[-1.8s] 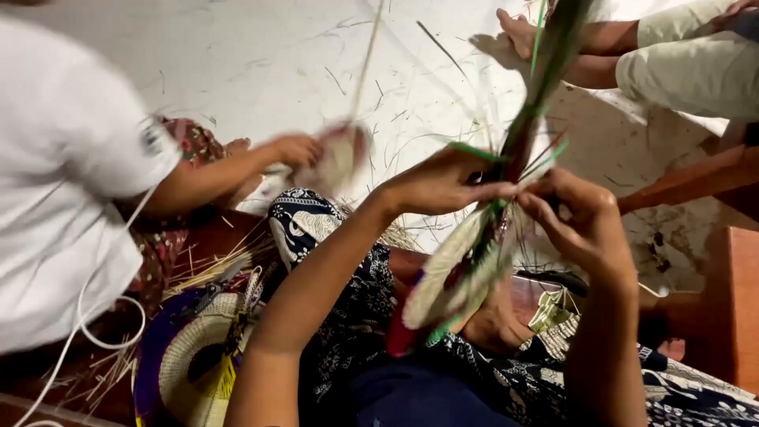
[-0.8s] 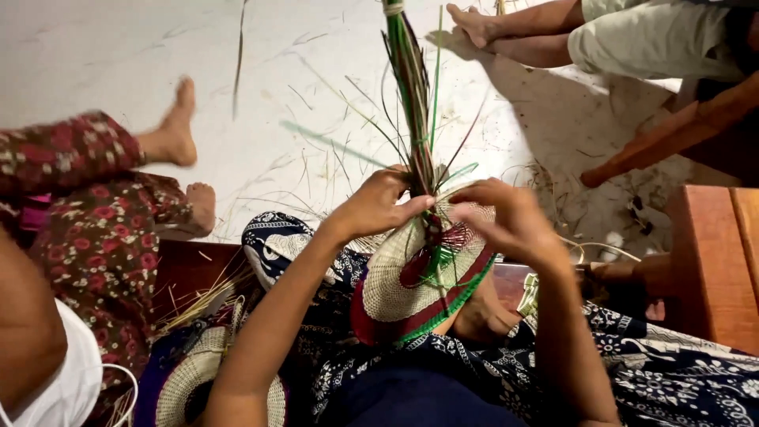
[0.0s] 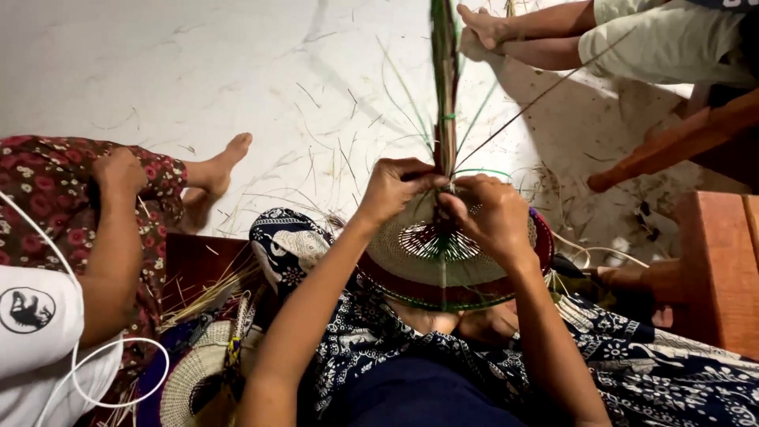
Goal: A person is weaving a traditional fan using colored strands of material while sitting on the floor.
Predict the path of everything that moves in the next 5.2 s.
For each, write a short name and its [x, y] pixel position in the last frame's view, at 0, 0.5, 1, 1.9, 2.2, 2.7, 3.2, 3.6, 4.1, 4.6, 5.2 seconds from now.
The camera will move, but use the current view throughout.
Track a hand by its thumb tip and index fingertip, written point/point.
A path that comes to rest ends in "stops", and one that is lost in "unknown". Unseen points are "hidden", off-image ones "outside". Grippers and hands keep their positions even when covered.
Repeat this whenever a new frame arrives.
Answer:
round woven fan with red and green trim and a handle of colored strands: [444, 237] [444, 227] [450, 237] [457, 239] [444, 235] [455, 245] [453, 247] [470, 250] [448, 261] [433, 251] [434, 257]
left hand: [451, 186]/[445, 178] [449, 189]/[443, 182] [469, 193]/[467, 183] [480, 197]/[472, 188] [466, 192]/[451, 184] [470, 201]/[456, 190] [462, 204]/[449, 193] [465, 197]/[451, 206] [430, 209]/[414, 205] [418, 196]/[395, 214] [416, 198]/[386, 213]
right hand: [444, 197]/[456, 184] [424, 257]/[417, 256] [477, 201]/[473, 202] [488, 195]/[489, 189] [438, 253]/[432, 246] [468, 206]/[473, 206] [482, 201]/[483, 208] [584, 231]/[538, 224] [435, 233]/[436, 207] [436, 185]/[438, 174] [434, 202]/[437, 194]

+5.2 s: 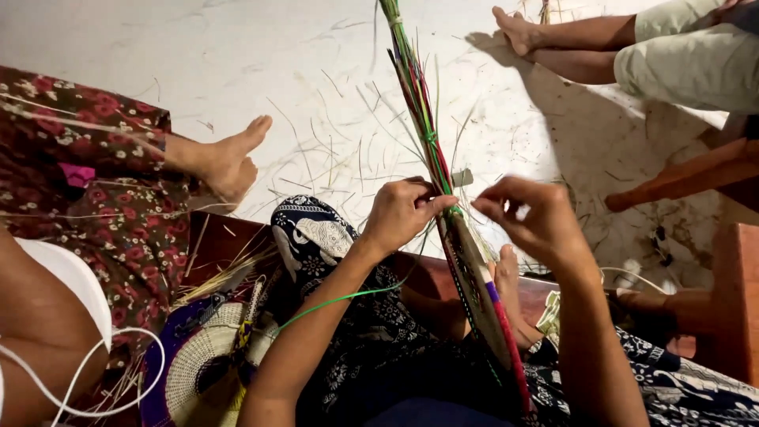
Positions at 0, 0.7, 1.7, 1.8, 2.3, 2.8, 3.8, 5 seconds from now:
round woven fan with red and green trim and a handle of colored strands: [466, 263] [478, 273] [478, 270] [476, 268] [474, 257] [458, 249] [474, 260] [477, 260]
left hand: [455, 202]/[419, 213] [470, 209]/[434, 229] [468, 213]/[430, 225] [470, 212]/[430, 225] [475, 192]/[461, 195] [479, 190]/[463, 191] [503, 194]/[487, 207] [503, 201]/[499, 203]
right hand: [476, 209]/[479, 200] [484, 225]/[489, 211] [489, 194]/[487, 207] [469, 223]/[466, 215] [545, 181]/[511, 141] [473, 193]/[476, 197] [535, 172]/[533, 175] [543, 172]/[539, 156]

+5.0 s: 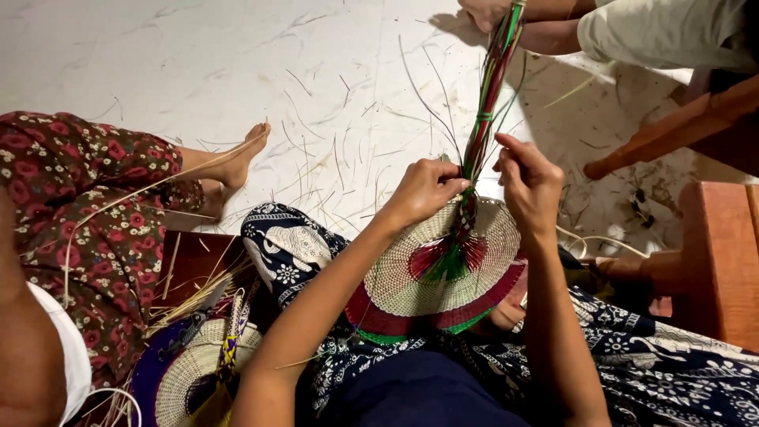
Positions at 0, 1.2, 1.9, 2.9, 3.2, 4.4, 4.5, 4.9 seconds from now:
round woven fan with red and green trim and a handle of colored strands: [451, 249] [451, 249] [455, 252] [450, 250] [448, 251] [464, 254] [467, 256] [470, 256]
left hand: [469, 186]/[466, 189] [470, 189]/[464, 190] [465, 192]/[463, 191] [469, 187]/[449, 198] [466, 177]/[447, 189] [487, 189]/[470, 192] [494, 194]/[475, 198] [490, 187]/[481, 189]
right hand: [504, 153]/[498, 137] [470, 206]/[481, 200] [500, 170]/[486, 163] [500, 161]/[494, 153] [485, 178]/[485, 176] [514, 178]/[498, 174] [524, 174]/[505, 167] [513, 179]/[497, 176]

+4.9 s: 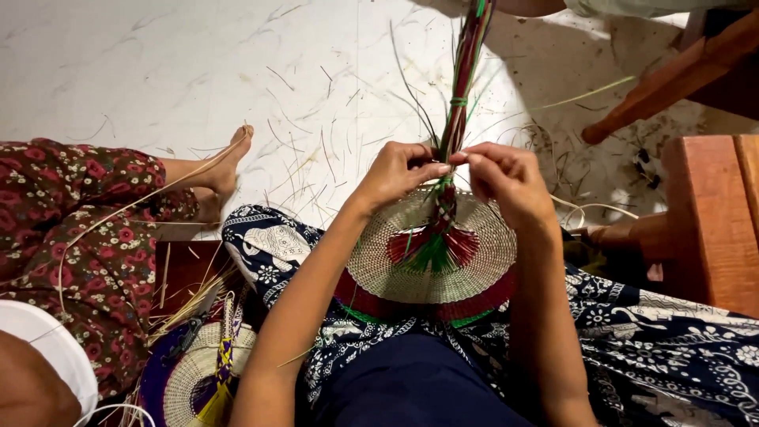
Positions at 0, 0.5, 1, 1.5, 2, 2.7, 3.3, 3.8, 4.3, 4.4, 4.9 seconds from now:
round woven fan with red and green trim and a handle of colored strands: [436, 242] [427, 243] [438, 244] [442, 250] [437, 246] [444, 248] [437, 234] [410, 241] [404, 235] [401, 235] [404, 246]
left hand: [451, 168]/[445, 172] [445, 182]/[425, 184] [462, 178]/[442, 183] [462, 183]/[441, 184] [460, 172]/[429, 180] [463, 177]/[437, 186] [417, 162]/[403, 163] [397, 169]/[397, 168] [394, 170]/[383, 186] [390, 173]/[379, 189] [380, 165]/[376, 185]
right hand: [470, 158]/[455, 156] [419, 217]/[436, 227] [473, 176]/[466, 182] [505, 154]/[483, 140] [462, 223]/[464, 230] [555, 137]/[511, 113] [425, 215]/[427, 232] [363, 249]/[367, 251] [387, 126]/[386, 112] [386, 130]/[384, 124] [372, 245]/[373, 254]

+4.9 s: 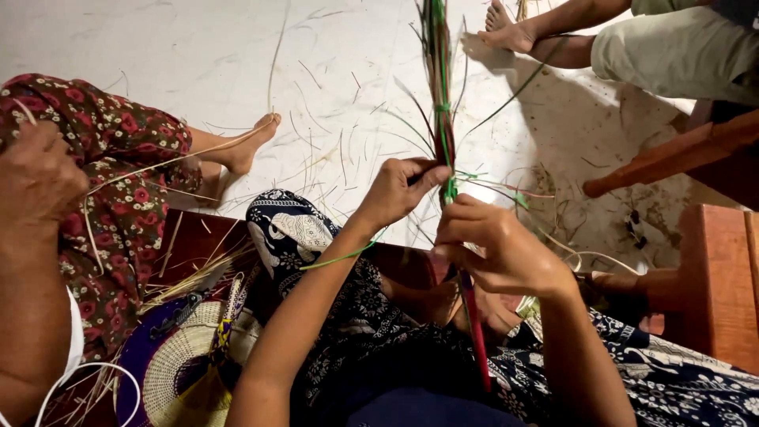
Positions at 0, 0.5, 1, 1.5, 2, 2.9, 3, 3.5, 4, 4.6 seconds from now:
round woven fan with red and green trim and a handle of colored strands: [459, 255] [463, 247] [465, 247] [455, 248] [462, 248] [444, 252] [443, 253] [450, 254] stops
left hand: [443, 175]/[432, 193] [458, 185]/[434, 200] [471, 186]/[446, 198] [449, 173]/[421, 188] [463, 183]/[431, 196] [457, 201]/[441, 199] [456, 199]/[443, 192] [463, 185]/[446, 193] [476, 188]/[463, 197] [472, 192]/[468, 196]
right hand: [439, 247]/[437, 256] [480, 181]/[470, 193] [478, 157]/[485, 126] [501, 199]/[471, 195] [480, 172]/[475, 185] [442, 204]/[455, 201] [444, 206]/[460, 206] [457, 198]/[471, 203] [467, 200]/[479, 208] [496, 179]/[499, 179]

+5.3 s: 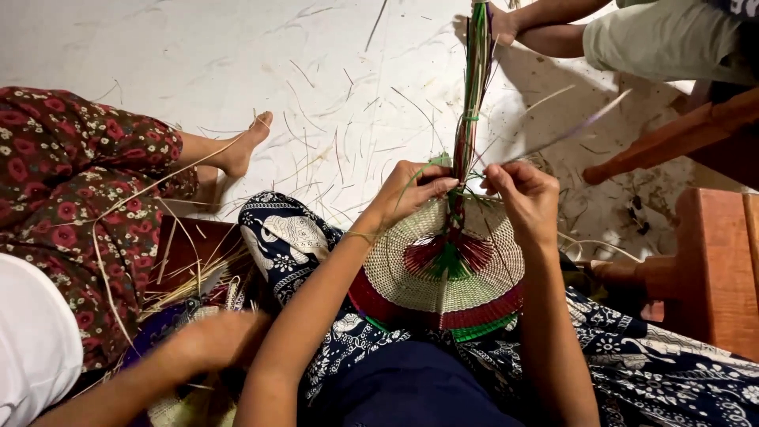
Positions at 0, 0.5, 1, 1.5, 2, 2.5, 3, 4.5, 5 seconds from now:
round woven fan with red and green trim and a handle of colored strands: [449, 249] [450, 249] [450, 250] [451, 249] [453, 249] [452, 249] [451, 251] [468, 261] [472, 264]
left hand: [459, 182]/[459, 176] [460, 184]/[462, 175] [461, 185]/[462, 176] [464, 184]/[465, 176] [464, 186]/[466, 179] [463, 184]/[466, 175] [468, 190]/[464, 192] [489, 208]/[490, 212] [462, 191]/[501, 206]
right hand: [488, 165]/[487, 174] [469, 191]/[474, 182] [493, 171]/[491, 180] [476, 177]/[480, 170] [485, 168]/[483, 178] [486, 179]/[482, 179] [446, 239]/[446, 241] [540, 211]/[517, 195] [592, 254]/[580, 212]

